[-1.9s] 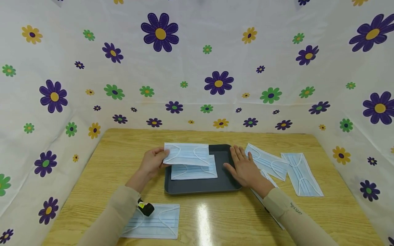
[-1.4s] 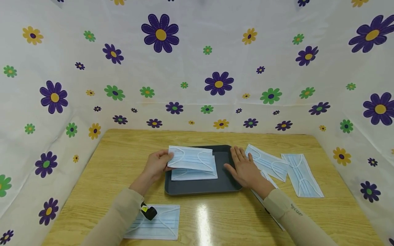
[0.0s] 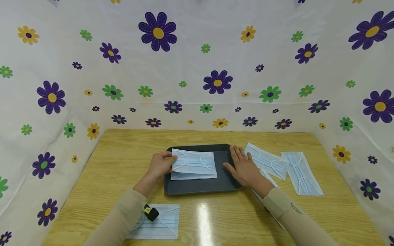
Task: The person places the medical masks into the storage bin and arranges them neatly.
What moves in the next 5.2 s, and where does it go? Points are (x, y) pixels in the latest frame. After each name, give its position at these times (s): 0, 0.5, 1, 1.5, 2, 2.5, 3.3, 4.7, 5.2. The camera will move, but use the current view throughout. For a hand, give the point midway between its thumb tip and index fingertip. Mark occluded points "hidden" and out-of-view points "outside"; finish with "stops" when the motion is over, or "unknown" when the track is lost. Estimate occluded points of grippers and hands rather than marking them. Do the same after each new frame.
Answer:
left hand: (178, 155) (179, 156) (178, 156) (176, 156) (174, 156) (172, 154) (159, 157) (133, 187) (133, 190)

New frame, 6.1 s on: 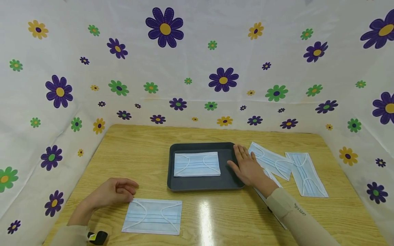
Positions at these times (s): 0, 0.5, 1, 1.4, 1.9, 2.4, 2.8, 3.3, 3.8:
light blue medical mask: (153, 216) (153, 215) (154, 207) (153, 207) (151, 206) (149, 207) (150, 206) (149, 208) (156, 191)
left hand: (139, 189) (139, 189) (139, 182) (140, 185) (138, 188) (139, 188) (140, 189) (139, 189) (145, 178)

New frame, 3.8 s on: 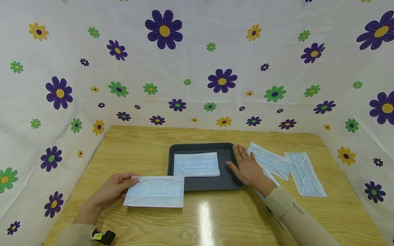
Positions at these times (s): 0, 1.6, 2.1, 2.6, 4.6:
light blue medical mask: (155, 191) (186, 161) (192, 159) (197, 161) (196, 162)
left hand: (145, 178) (171, 152) (179, 150) stops

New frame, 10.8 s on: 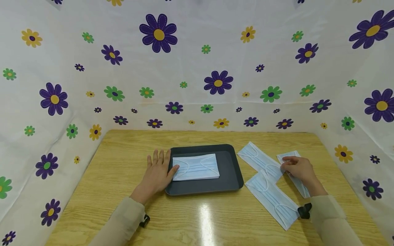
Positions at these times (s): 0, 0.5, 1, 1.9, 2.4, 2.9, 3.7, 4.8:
light blue medical mask: (262, 162) (262, 161) (261, 162) (264, 158) (267, 151) (256, 150) (223, 159) (202, 164)
right hand: (281, 162) (280, 160) (276, 158) (278, 151) (282, 149) (270, 145) (235, 151) (214, 154)

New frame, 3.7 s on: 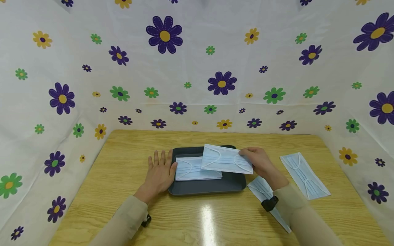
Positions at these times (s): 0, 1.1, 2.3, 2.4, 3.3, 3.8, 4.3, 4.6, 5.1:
light blue medical mask: (227, 159) (205, 164) (198, 166) stops
right hand: (238, 151) (217, 155) (209, 156) (209, 156) (209, 155) (211, 154) (216, 155) stops

